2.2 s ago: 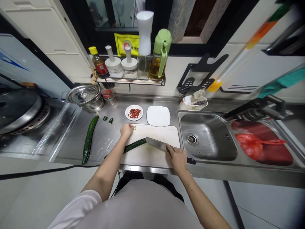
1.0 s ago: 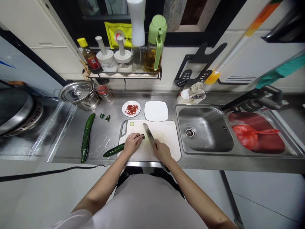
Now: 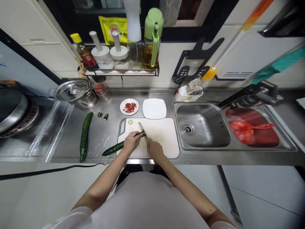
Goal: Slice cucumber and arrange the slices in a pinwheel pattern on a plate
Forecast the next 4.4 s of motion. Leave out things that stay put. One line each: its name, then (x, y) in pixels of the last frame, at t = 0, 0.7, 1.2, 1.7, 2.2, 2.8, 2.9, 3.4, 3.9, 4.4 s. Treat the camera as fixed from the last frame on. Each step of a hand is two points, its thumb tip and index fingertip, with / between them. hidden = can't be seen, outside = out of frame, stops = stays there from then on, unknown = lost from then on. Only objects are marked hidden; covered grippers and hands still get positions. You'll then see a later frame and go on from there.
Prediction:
kitchen knife with black handle: (145, 136) (145, 137) (145, 137) (145, 137) (144, 136) (154, 134) (154, 134) (158, 139) stops
thin cucumber slice: hidden hidden hidden hidden hidden (147, 129) (147, 130) (145, 135) (132, 123) (133, 122)
left hand: (141, 137)/(143, 135) (141, 136)/(143, 135) (141, 136)/(143, 135) (141, 136)/(143, 135) (141, 136)/(144, 134) (132, 130)/(134, 127) (131, 127)/(133, 124) (146, 135)/(146, 133) (131, 123)/(132, 122) (131, 121)/(132, 120)
right hand: (149, 143)/(149, 142) (150, 145)/(149, 144) (149, 146)/(149, 144) (150, 146)/(149, 145) (150, 144)/(148, 143) (161, 140)/(157, 135) (162, 139)/(158, 134) (162, 142)/(157, 134) (166, 144)/(163, 137) (166, 143)/(163, 136)

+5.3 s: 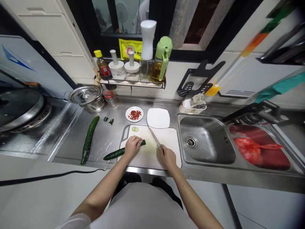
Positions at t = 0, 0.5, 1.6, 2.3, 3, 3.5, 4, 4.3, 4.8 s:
kitchen knife with black handle: (157, 141) (150, 143) (148, 143) (148, 144) (147, 145) (147, 146) (147, 146) (147, 146) (154, 144)
right hand: (161, 148)/(160, 146) (153, 150)/(152, 147) (151, 150)/(151, 147) (151, 152)/(151, 150) (152, 154)/(150, 152) (152, 156)/(150, 154) (152, 155)/(150, 154) (152, 155)/(150, 153) (162, 151)/(158, 148)

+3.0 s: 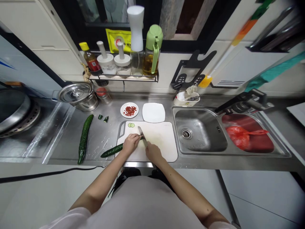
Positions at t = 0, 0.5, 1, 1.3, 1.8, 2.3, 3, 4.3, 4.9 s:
kitchen knife with black handle: (144, 139) (144, 140) (144, 140) (144, 140) (151, 138) (158, 137) (158, 142) (158, 137) (147, 137)
thin cucumber slice: hidden hidden hidden hidden (146, 133) (145, 132) (134, 127) stops
left hand: (140, 138)/(142, 138) (140, 138)/(142, 138) (140, 138)/(142, 138) (140, 138)/(142, 138) (136, 133)/(137, 130) (144, 131)/(145, 129) (133, 127)/(133, 126) (128, 124)/(129, 123) (140, 139)/(141, 137)
right hand: (149, 147)/(147, 146) (149, 149)/(148, 148) (149, 149)/(147, 147) (149, 148)/(147, 147) (158, 144)/(154, 141) (163, 138)/(158, 132) (165, 145)/(162, 139) (164, 142)/(162, 138) (150, 142)/(150, 141)

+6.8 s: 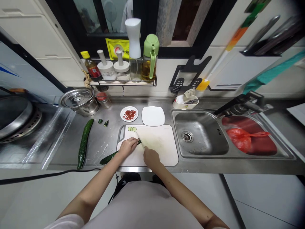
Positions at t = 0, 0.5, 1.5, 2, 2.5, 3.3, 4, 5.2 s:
kitchen knife with black handle: (142, 144) (143, 145) (143, 144) (143, 145) (143, 146) (156, 146) (157, 146) (158, 143)
thin cucumber slice: hidden hidden hidden hidden hidden (143, 141) (137, 131) (136, 129)
left hand: (137, 142)/(139, 143) (137, 142)/(139, 142) (137, 141)/(139, 142) (137, 141)/(139, 141) (137, 142)/(139, 140) (140, 139)/(141, 135) (136, 132)/(136, 131) (132, 128)/(132, 128)
right hand: (146, 151)/(145, 150) (147, 152)/(146, 150) (147, 152)/(146, 151) (147, 153)/(146, 152) (148, 153)/(147, 152) (162, 149)/(158, 141) (164, 150)/(161, 142) (163, 148)/(161, 145)

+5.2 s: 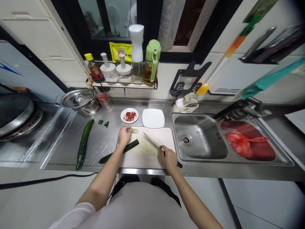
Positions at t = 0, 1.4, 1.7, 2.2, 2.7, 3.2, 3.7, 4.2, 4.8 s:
kitchen knife with black handle: (157, 145) (141, 145) (141, 144) (142, 146) (141, 146) (142, 146) (141, 146) (141, 146) (147, 147)
left hand: (132, 129)/(131, 130) (136, 143)/(138, 142) (136, 143)/(138, 142) (136, 143)/(138, 143) (136, 143)/(138, 143) (136, 143)/(138, 143) (136, 143)/(137, 143) (136, 143)/(138, 143) (135, 142)/(136, 140)
right hand: (163, 150)/(161, 147) (145, 150)/(145, 150) (145, 150)/(144, 150) (146, 153)/(146, 153) (146, 152)/(145, 151) (146, 153)/(145, 152) (147, 154)/(145, 153) (146, 154)/(145, 153) (151, 151)/(151, 150)

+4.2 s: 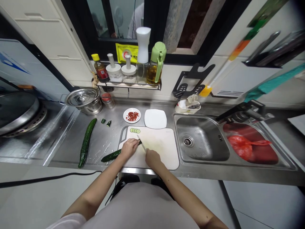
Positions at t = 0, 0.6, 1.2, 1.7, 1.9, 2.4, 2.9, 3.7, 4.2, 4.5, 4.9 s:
kitchen knife with black handle: (143, 146) (149, 147) (157, 148) (157, 150) (158, 150) (159, 148) (160, 146) (148, 146) (144, 147) stops
thin cucumber slice: hidden hidden (144, 142) (141, 136) (140, 133) stops
left hand: (138, 142)/(140, 142) (138, 141)/(138, 140) (142, 140)/(142, 138) (139, 137)/(140, 136) (138, 133)/(138, 132) (137, 132)/(137, 131) (135, 132)/(136, 131) (137, 148)/(137, 143) stops
right hand: (149, 154)/(147, 153) (154, 151)/(153, 150) (162, 151)/(157, 144) (164, 154)/(160, 147) (166, 154)/(162, 147) (165, 152)/(163, 147) (164, 149)/(164, 147) (151, 151)/(151, 151) (147, 152)/(147, 152) stops

